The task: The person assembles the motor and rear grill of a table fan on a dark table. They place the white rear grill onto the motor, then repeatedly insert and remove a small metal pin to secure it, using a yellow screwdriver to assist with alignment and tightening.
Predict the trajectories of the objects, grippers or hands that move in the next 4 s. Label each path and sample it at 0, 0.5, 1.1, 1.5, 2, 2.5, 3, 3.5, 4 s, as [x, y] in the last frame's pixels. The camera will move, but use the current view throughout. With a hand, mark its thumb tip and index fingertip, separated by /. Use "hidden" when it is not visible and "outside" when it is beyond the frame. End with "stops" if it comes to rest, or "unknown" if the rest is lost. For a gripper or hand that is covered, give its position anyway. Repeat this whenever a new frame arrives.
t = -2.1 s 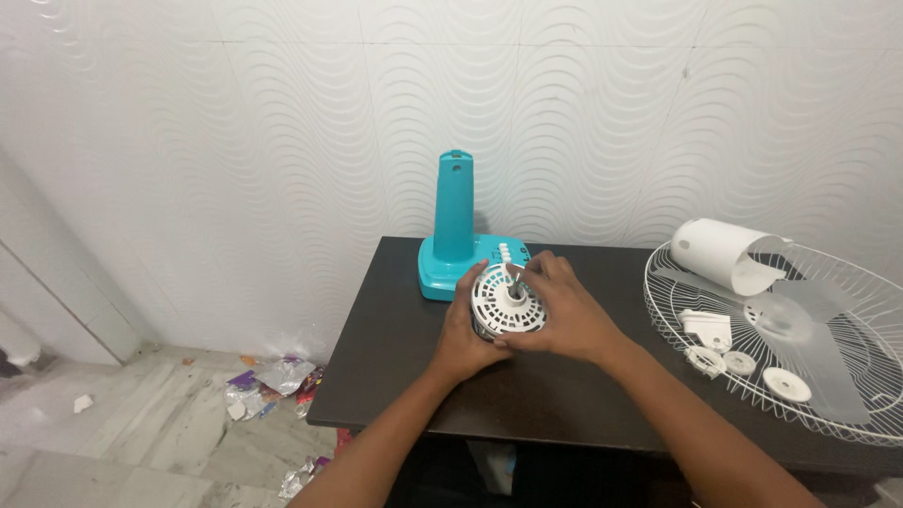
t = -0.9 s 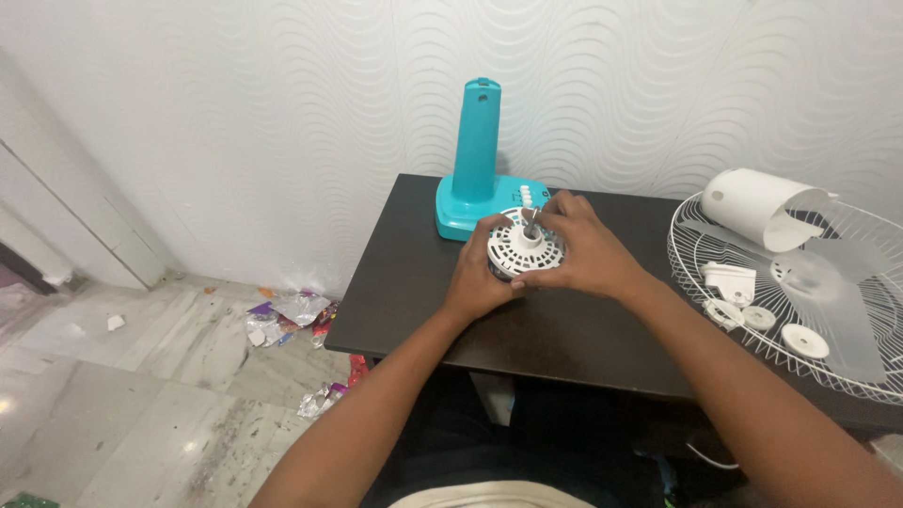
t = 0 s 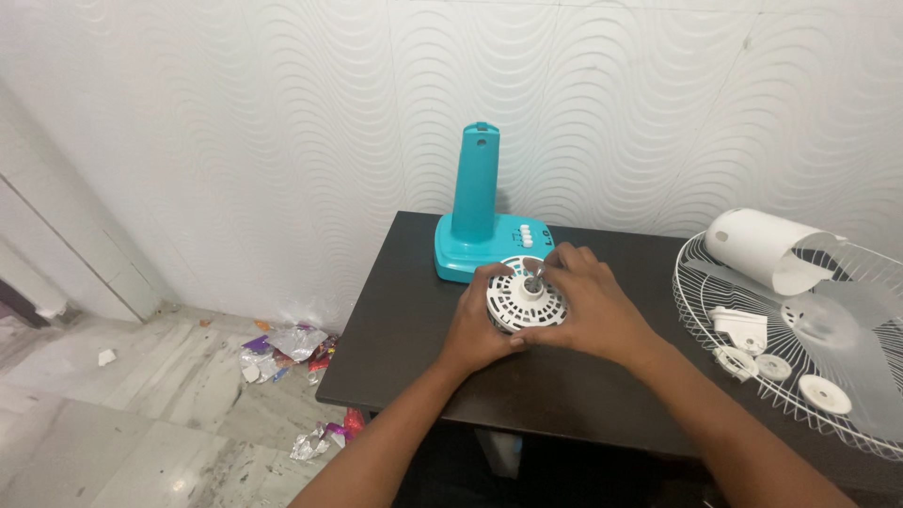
right hand: [518, 346]/[536, 274] [519, 355]/[534, 267] [522, 355]/[529, 272] [517, 358]/[533, 273] [518, 360]/[532, 274] [516, 363]/[527, 273] [509, 364]/[532, 273] [528, 339]/[551, 255] [537, 358]/[537, 284]

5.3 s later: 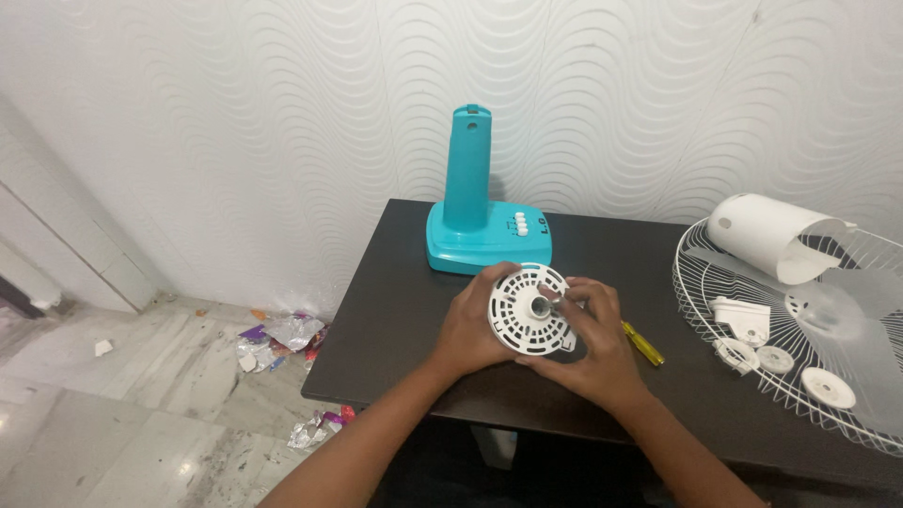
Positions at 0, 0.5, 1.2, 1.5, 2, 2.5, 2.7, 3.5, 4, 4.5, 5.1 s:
fan motor with white round grill: [532, 310] [509, 321] [509, 319] [506, 318] [507, 315] [511, 317] stops
small metal pin: hidden hidden hidden hidden hidden [556, 285] [539, 295] [518, 295] [514, 300] stops
left hand: [545, 347]/[516, 267] [518, 354]/[509, 285] [511, 350]/[504, 297] [511, 349]/[508, 294] stops
right hand: [522, 364]/[542, 295] [512, 372]/[515, 304] [518, 374]/[518, 301] [524, 367]/[518, 298] [524, 364]/[515, 295] [566, 306]/[546, 272] [556, 303]/[539, 280] [530, 304]/[521, 286] [525, 301]/[520, 290] [522, 309]/[522, 295] [523, 312]/[522, 299]

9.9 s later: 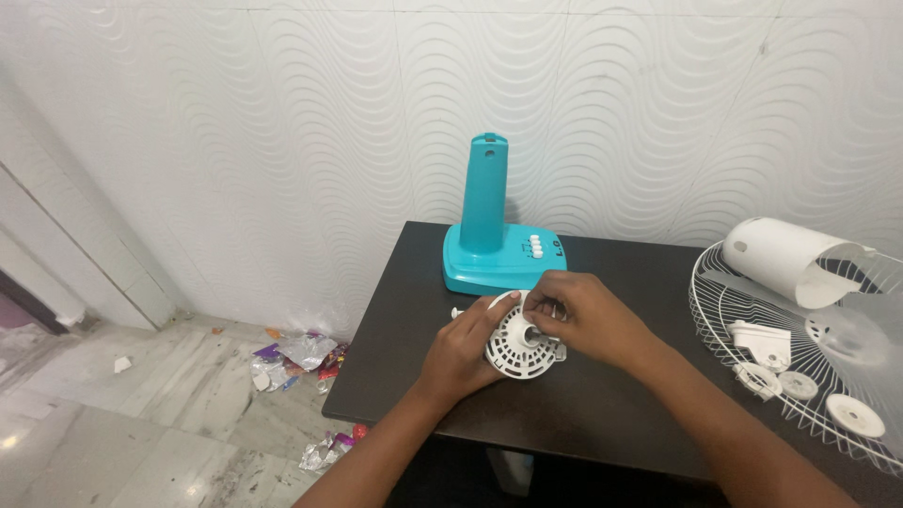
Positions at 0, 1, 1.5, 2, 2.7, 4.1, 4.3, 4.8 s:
left hand: [528, 361]/[515, 294] [527, 363]/[513, 301] [526, 361]/[508, 299] [524, 359]/[516, 312] [526, 361]/[516, 310] [525, 363]/[514, 308] [526, 366]/[513, 309] [524, 363]/[522, 313]

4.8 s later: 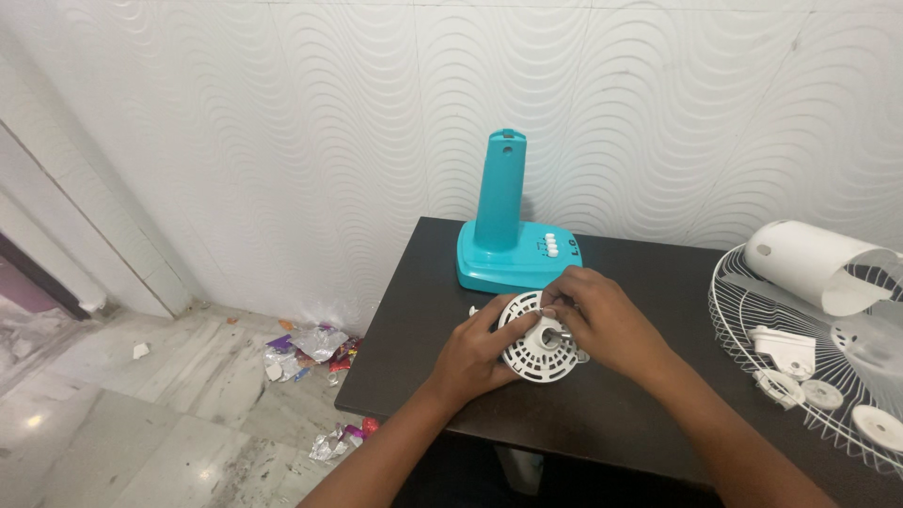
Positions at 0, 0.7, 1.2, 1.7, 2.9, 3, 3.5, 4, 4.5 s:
left hand: [538, 364]/[537, 314] [539, 369]/[540, 315] [540, 369]/[528, 303] [546, 369]/[528, 304] [541, 364]/[524, 303] stops

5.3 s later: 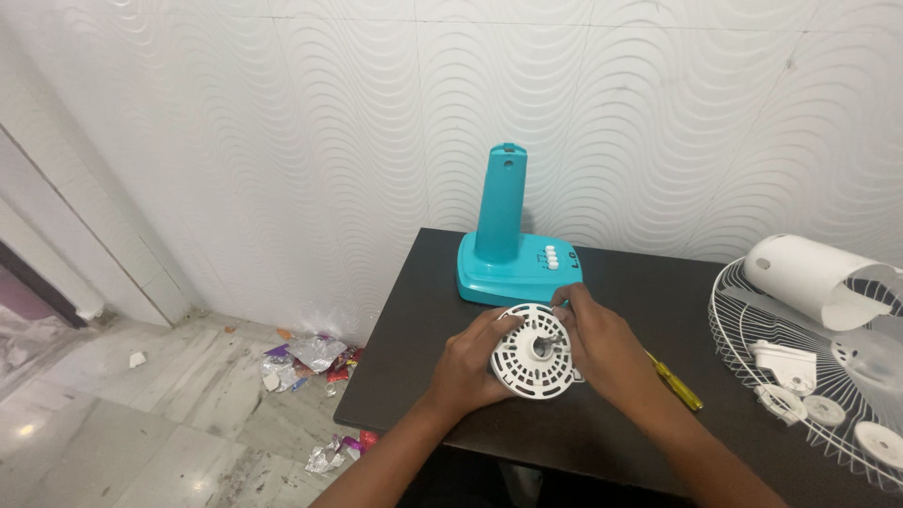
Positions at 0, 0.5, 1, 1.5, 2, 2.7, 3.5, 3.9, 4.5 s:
fan motor with white round grill: [535, 350] [537, 348] [537, 350] [535, 345] [534, 345] [537, 345] [541, 344] [521, 314] [528, 305]
small metal pin: [555, 310] [560, 305] [558, 305] [557, 300] [555, 300] [560, 300] [579, 300] [594, 311] [609, 323]
left hand: [544, 379]/[523, 316] [542, 384]/[529, 318] [543, 385]/[523, 317] [543, 386]/[523, 315] [544, 386]/[527, 321] [542, 385]/[528, 323] [545, 380]/[531, 321] [533, 349]/[508, 294] [540, 339]/[515, 286]
right hand: [556, 309]/[561, 302] [562, 305]/[570, 302] [558, 305]/[565, 298] [560, 302]/[566, 297] [557, 302]/[564, 295] [564, 303]/[568, 296] [584, 305]/[584, 294] [678, 315]/[675, 299] [649, 307]/[640, 298]

